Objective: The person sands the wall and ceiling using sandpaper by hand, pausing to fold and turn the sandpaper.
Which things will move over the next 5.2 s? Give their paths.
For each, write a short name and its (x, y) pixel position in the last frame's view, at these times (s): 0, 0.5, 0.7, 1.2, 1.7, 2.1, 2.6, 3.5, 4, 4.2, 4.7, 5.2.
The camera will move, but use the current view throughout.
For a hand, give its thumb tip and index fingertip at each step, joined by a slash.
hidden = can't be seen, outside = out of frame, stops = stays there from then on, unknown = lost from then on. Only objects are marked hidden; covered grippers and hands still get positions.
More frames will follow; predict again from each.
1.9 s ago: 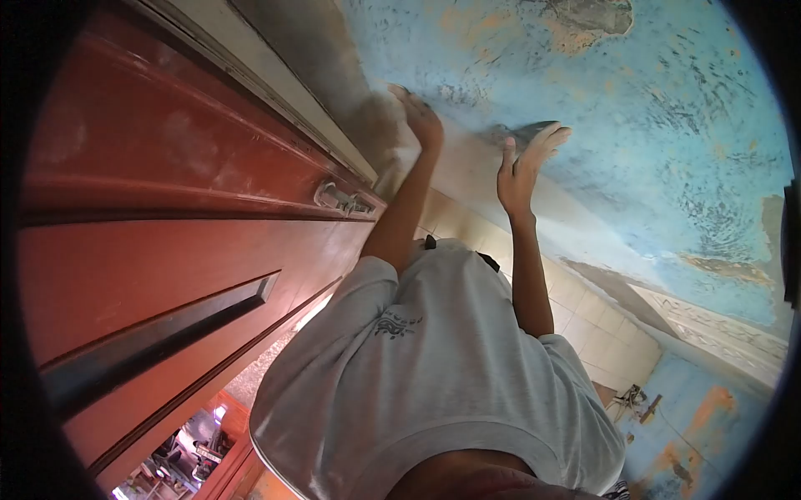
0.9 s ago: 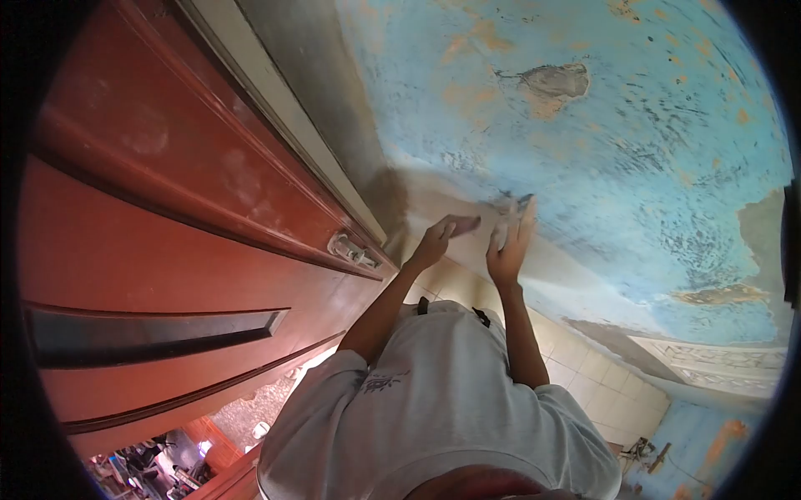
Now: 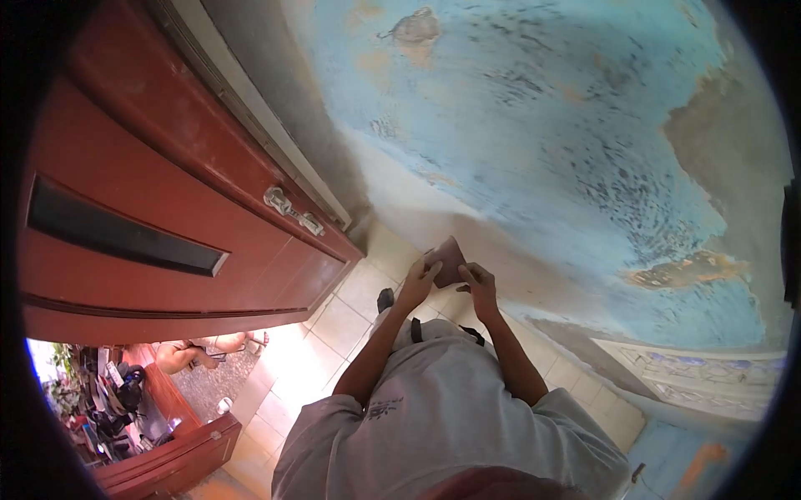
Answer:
folded sheet of sandpaper: (447, 262) (470, 299) (489, 280) (554, 225) hidden hidden hidden hidden hidden outside hidden hidden
left hand: (441, 264)/(445, 254) (460, 308)/(458, 295) (419, 273)/(416, 252) (346, 21)/outside (363, 31)/outside unknown
right hand: (463, 266)/(458, 267) (474, 299)/(468, 287) (489, 282)/(482, 268) (554, 233)/(555, 203) unknown

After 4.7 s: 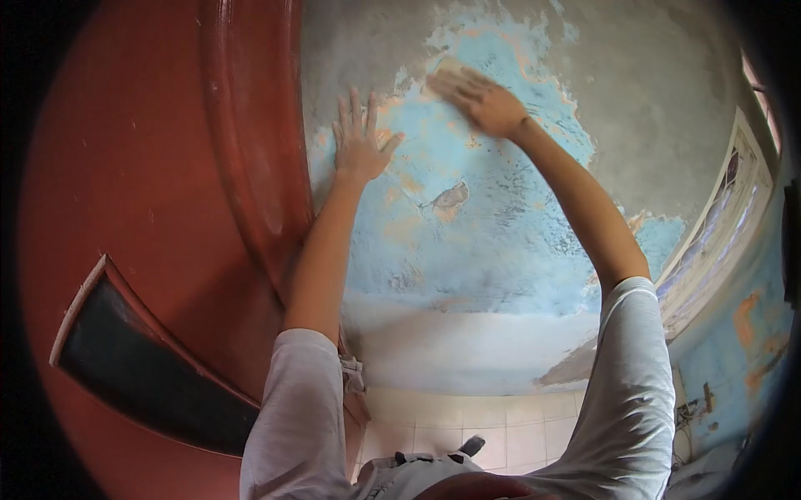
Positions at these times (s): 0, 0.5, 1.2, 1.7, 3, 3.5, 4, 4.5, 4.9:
folded sheet of sandpaper: (449, 80) (478, 43) (460, 69) (493, 45) (466, 59) (474, 62) (470, 68) (478, 48) (459, 71)
left hand: (399, 131)/(371, 91) (413, 151)/(371, 95) (412, 164)/(370, 109) (405, 185)/(368, 118) (399, 184)/(377, 110) (386, 170)/(373, 153) (373, 195)/(350, 184) (381, 187)/(360, 170) (380, 186)/(360, 170)
right hand: (469, 102)/(432, 82) (489, 72)/(461, 38) (476, 95)/(453, 75) (487, 68)/(474, 32) (469, 84)/(452, 51) (487, 83)/(459, 57) (459, 91)/(440, 70) (488, 83)/(460, 54) (464, 93)/(435, 73)

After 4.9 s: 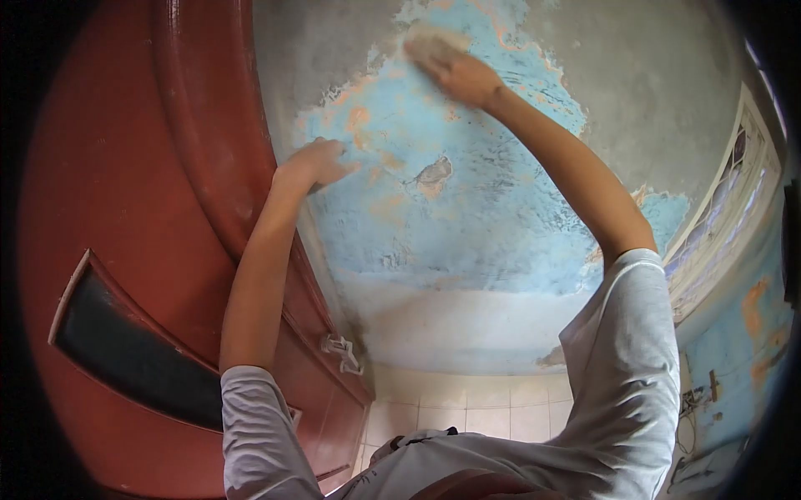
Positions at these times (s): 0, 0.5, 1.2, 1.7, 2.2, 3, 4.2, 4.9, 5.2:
folded sheet of sandpaper: (432, 44) (423, 47) (439, 34) (450, 23) (438, 37) (429, 50) (428, 58) (420, 51) (437, 25)
left hand: (356, 165)/(338, 150) (357, 168)/(338, 158) (360, 171)/(344, 155) (359, 179)/(344, 159) (355, 183)/(337, 165) stops
right hand: (439, 65)/(406, 48) (439, 63)/(405, 46) (446, 61)/(410, 41) (454, 48)/(420, 23) (450, 57)/(411, 43) (445, 69)/(405, 52) (447, 65)/(410, 44) (437, 76)/(395, 59) (442, 56)/(413, 30)

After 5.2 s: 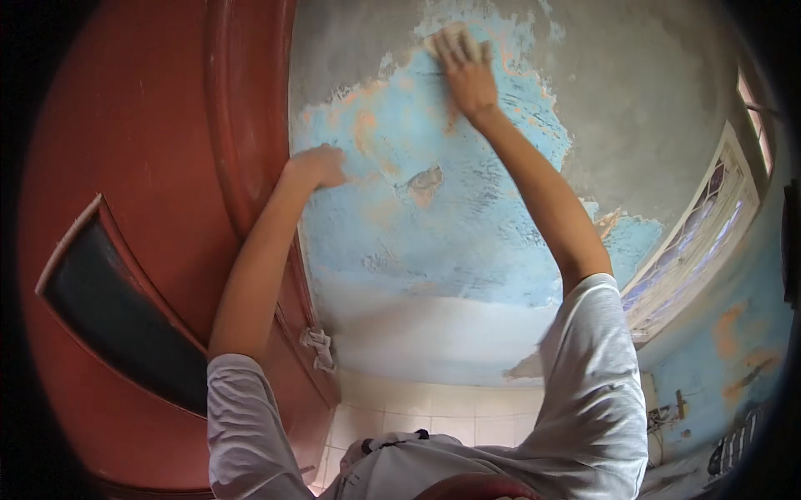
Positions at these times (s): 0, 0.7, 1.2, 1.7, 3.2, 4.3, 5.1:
folded sheet of sandpaper: (451, 44) (462, 39) (448, 65) (434, 65) (427, 381) (431, 75) (426, 64)
left hand: (356, 179)/(337, 164) (350, 188)/(333, 171) (350, 179)/(333, 164) (356, 168)/(340, 155) (425, 392)/(420, 375) (451, 84)/(448, 57) (451, 83)/(446, 51)
right hand: (450, 73)/(428, 44) (469, 59)/(452, 27) (451, 86)/(424, 62) (442, 91)/(415, 71) (440, 375)/(438, 376) (538, 172)/(543, 148) (519, 182)/(524, 156)

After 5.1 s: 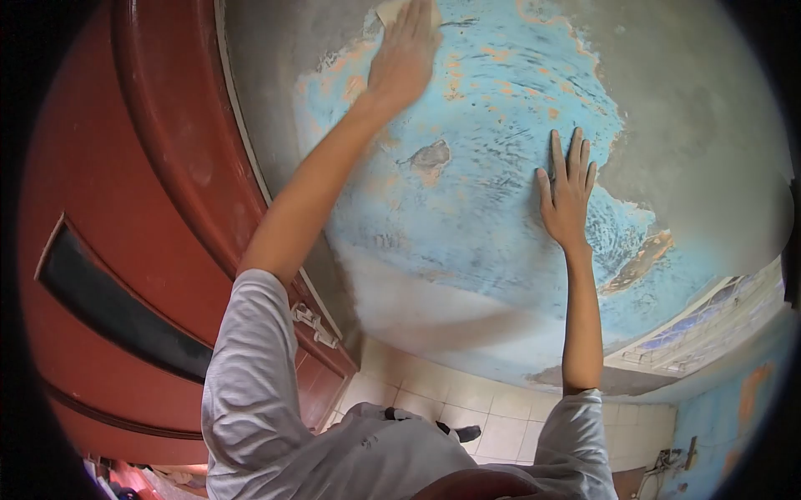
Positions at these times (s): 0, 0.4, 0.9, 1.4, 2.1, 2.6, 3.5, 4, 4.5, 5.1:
folded sheet of sandpaper: (404, 15) (401, 23) (399, 5) outside (566, 121) (538, 380) (496, 405) (435, 389) (431, 374) (472, 349)
left hand: (442, 35)/outside (432, 38)/(422, 4) (437, 12)/outside outside (569, 146)/(588, 113) (534, 371)/(527, 371) (487, 407)/(485, 399) (424, 386)/(422, 382) (416, 367)/(421, 354) (414, 233)/(421, 215)
right hand: (546, 170)/(554, 135) (553, 176)/(561, 138) (613, 159)/(625, 121) (625, 179)/(635, 144) (621, 212)/(630, 179) (546, 387)/(542, 376) (503, 404)/(497, 399) (440, 391)/(438, 385) (432, 375)/(433, 368) (476, 350)/(473, 344)

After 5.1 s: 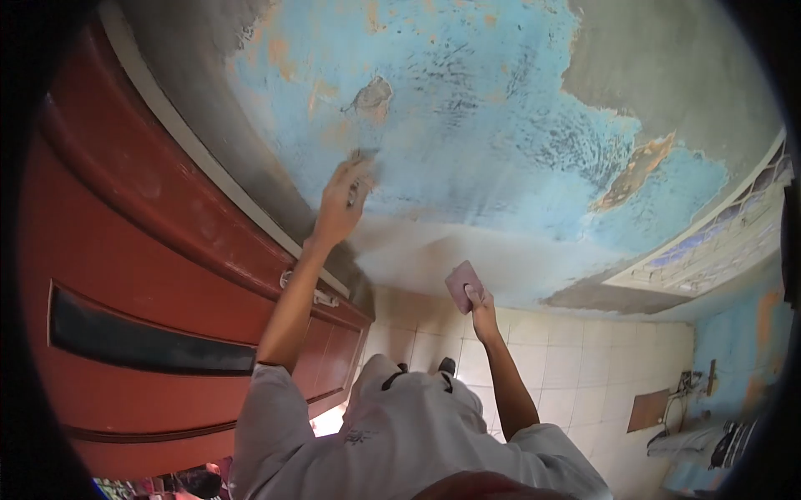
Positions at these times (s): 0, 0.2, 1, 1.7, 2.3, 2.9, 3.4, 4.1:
folded sheet of sandpaper: (464, 285) (487, 262) (396, 35) outside outside outside (461, 91) (445, 329)
left hand: (369, 179)/(373, 158) (332, 105)/(331, 83) (297, 40)/(281, 16) (294, 41)/(278, 17) (290, 43)/(278, 19) (295, 56)/(284, 32) (320, 77)/(297, 63) (441, 334)/(446, 318)
right hand: (468, 286)/(466, 280) (489, 262)/(488, 249) (426, 54)/(369, 25) outside outside outside (480, 125)/(453, 95) (449, 332)/(451, 322)

